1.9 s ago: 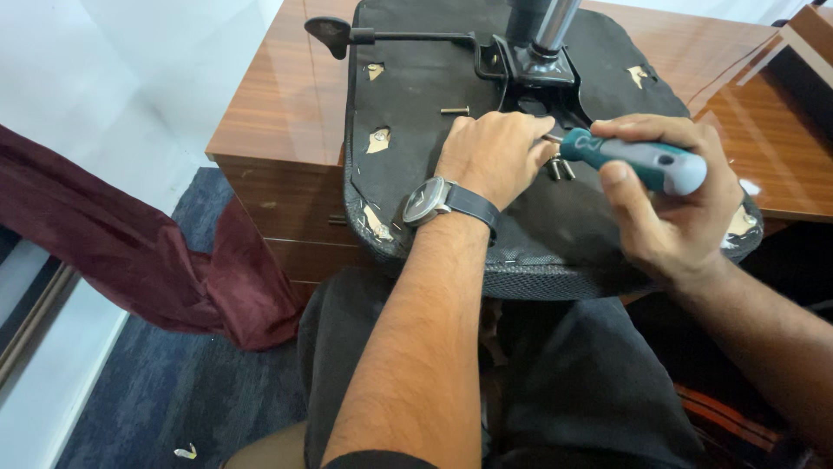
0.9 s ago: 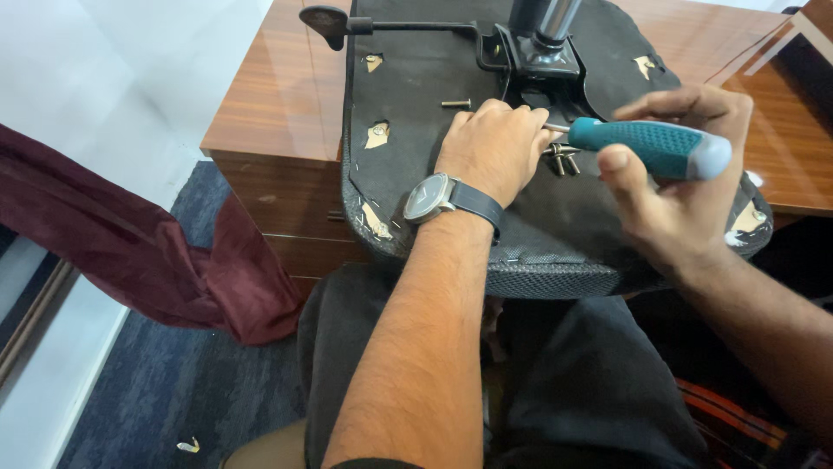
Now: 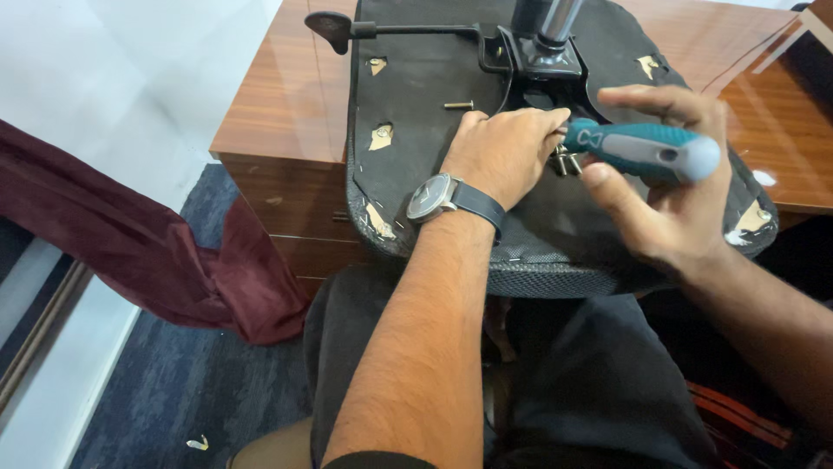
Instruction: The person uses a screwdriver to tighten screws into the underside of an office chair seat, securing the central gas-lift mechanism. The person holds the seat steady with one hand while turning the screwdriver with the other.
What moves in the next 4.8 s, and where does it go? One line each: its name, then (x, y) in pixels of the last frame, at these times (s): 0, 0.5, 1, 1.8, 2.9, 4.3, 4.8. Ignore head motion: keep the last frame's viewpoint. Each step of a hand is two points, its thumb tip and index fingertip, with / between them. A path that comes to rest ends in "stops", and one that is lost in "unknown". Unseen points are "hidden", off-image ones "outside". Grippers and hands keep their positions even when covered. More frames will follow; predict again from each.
left hand: (555, 133)/(562, 135) (554, 130)/(560, 133) (561, 138)/(565, 117) (556, 132)/(556, 135) (549, 138)/(548, 139) (550, 127)/(560, 96) (547, 142)/(559, 129)
right hand: (585, 174)/(634, 109) (591, 181)/(623, 124) (569, 165)/(620, 110) (570, 153)/(606, 108) (564, 171)/(597, 121) (563, 165)/(592, 116) (569, 181)/(583, 129)

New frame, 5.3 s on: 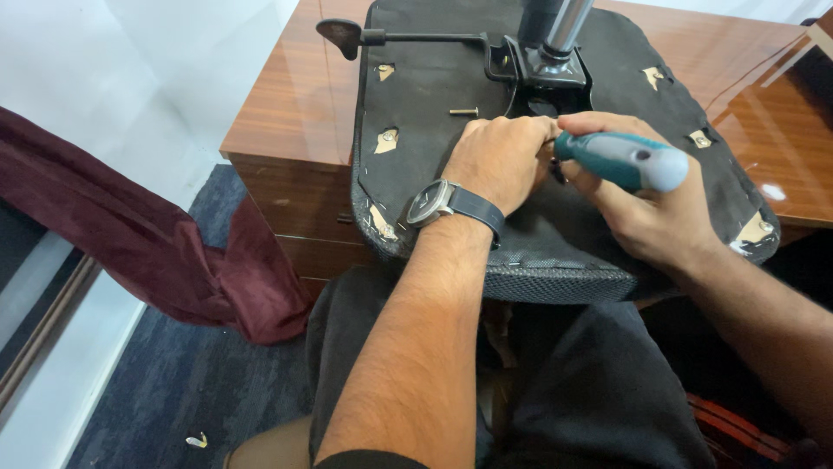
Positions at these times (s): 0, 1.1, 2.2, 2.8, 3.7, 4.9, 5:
right hand: (572, 178)/(578, 132) (569, 178)/(568, 129) (567, 178)/(592, 128) (556, 169)/(586, 129) (573, 179)/(584, 133) (566, 176)/(588, 130) (560, 171)/(596, 125)

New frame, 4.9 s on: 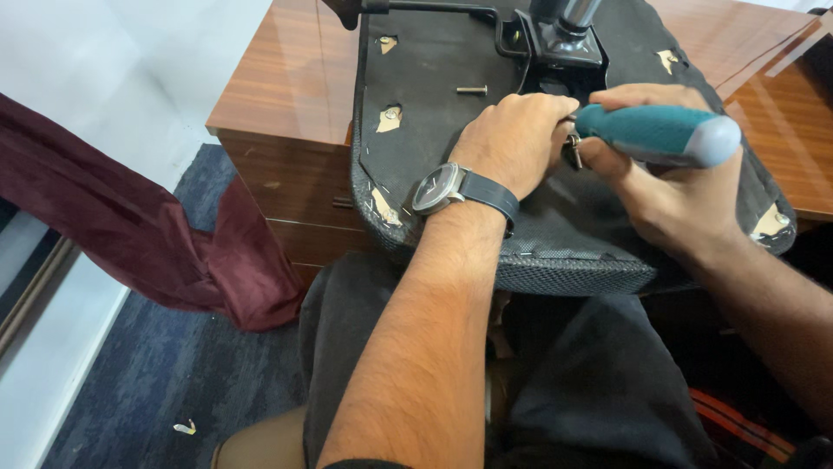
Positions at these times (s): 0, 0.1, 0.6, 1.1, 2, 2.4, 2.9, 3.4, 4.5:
teal and grey screwdriver: (640, 132) (646, 143) (640, 137) (634, 143) (635, 135) (630, 143) (639, 149) (635, 148) (650, 127)
left hand: (570, 124)/(578, 115) (567, 126)/(572, 125) (561, 125)/(572, 125) (558, 130)/(576, 119) (574, 119)/(580, 116) (565, 128)/(575, 107) (568, 137)/(575, 132) (571, 134)/(573, 117) (576, 122)/(580, 102)
right hand: (586, 157)/(613, 106) (581, 150)/(623, 101) (579, 159)/(614, 97) (584, 165)/(601, 110) (587, 160)/(607, 108) (574, 159)/(601, 105) (573, 155)/(614, 114) (577, 174)/(602, 116) (584, 136)/(615, 101)

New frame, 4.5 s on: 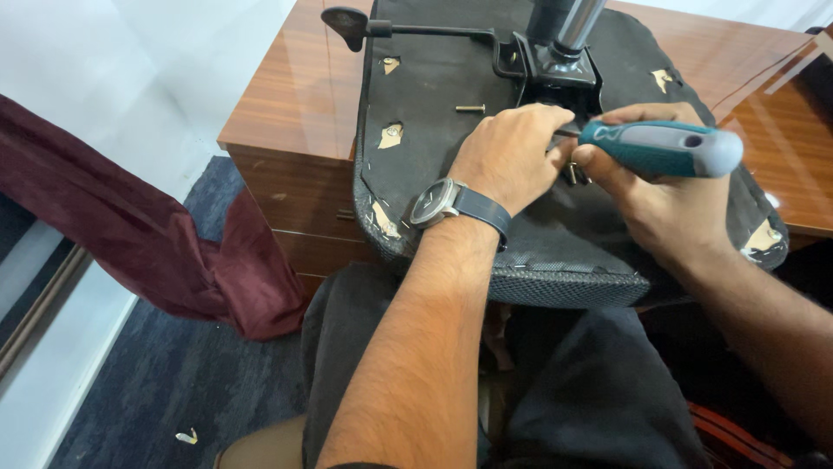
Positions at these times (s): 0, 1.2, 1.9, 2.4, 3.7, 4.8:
teal and grey screwdriver: (643, 145) (608, 172) (625, 176) (643, 160) (655, 144) (645, 149)
left hand: (572, 139)/(576, 119) (556, 161)/(556, 150) (553, 158)/(564, 135) (556, 141)/(567, 131) (571, 140)/(579, 104) (570, 141)/(577, 128)
right hand: (580, 153)/(610, 119) (583, 183)/(579, 134) (568, 186)/(585, 130) (578, 166)/(607, 118) (591, 154)/(629, 119) (601, 180)/(622, 124)

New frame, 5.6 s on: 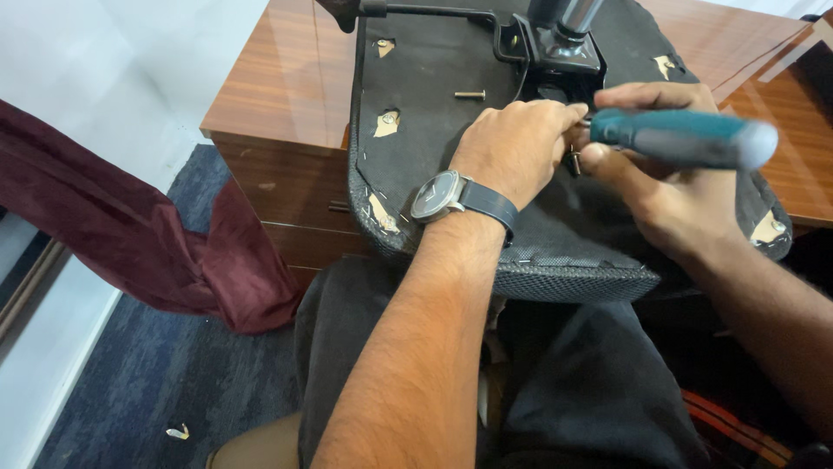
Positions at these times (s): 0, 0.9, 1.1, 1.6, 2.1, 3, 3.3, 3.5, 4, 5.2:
teal and grey screwdriver: (661, 135) (661, 133) (664, 134) (646, 139) (637, 153) (668, 122) (687, 109) (655, 108) (618, 161) (613, 148)
left hand: (565, 129)/(583, 108) (565, 132)/(570, 120) (561, 136)/(567, 121) (570, 131)/(574, 126) (594, 114)/(611, 87) (600, 131)/(592, 123) (595, 131)/(593, 118) (582, 132)/(596, 113) (573, 135)/(580, 132) (569, 145)/(585, 130)
right hand: (591, 153)/(633, 98) (601, 160)/(620, 106) (592, 145)/(619, 108) (584, 150)/(624, 107) (598, 159)/(630, 113) (613, 134)/(620, 111) (611, 117)/(628, 100) (594, 145)/(620, 90) (577, 171)/(588, 119) (585, 174)/(602, 127)

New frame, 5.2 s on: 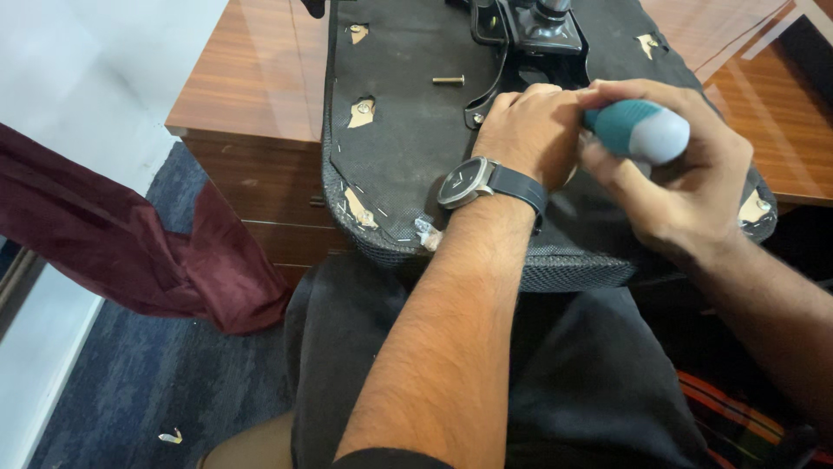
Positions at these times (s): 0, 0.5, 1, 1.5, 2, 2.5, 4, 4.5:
teal and grey screwdriver: (627, 128) (627, 127) (646, 135) (655, 144) (664, 156) (647, 161) (707, 99) (671, 86)
left hand: (572, 129)/(587, 113) (579, 117)/(597, 97) (586, 115)/(595, 110) (595, 112)/(603, 115) (601, 122)/(609, 115) (588, 129)/(604, 119) (534, 99)/(545, 75) (546, 110)/(545, 112)
right hand: (598, 156)/(615, 106) (591, 159)/(629, 100) (603, 159)/(659, 101) (611, 150)/(641, 108) (633, 190)/(663, 128) (619, 191)/(631, 126) (650, 91)/(645, 73) (619, 125)/(629, 73)

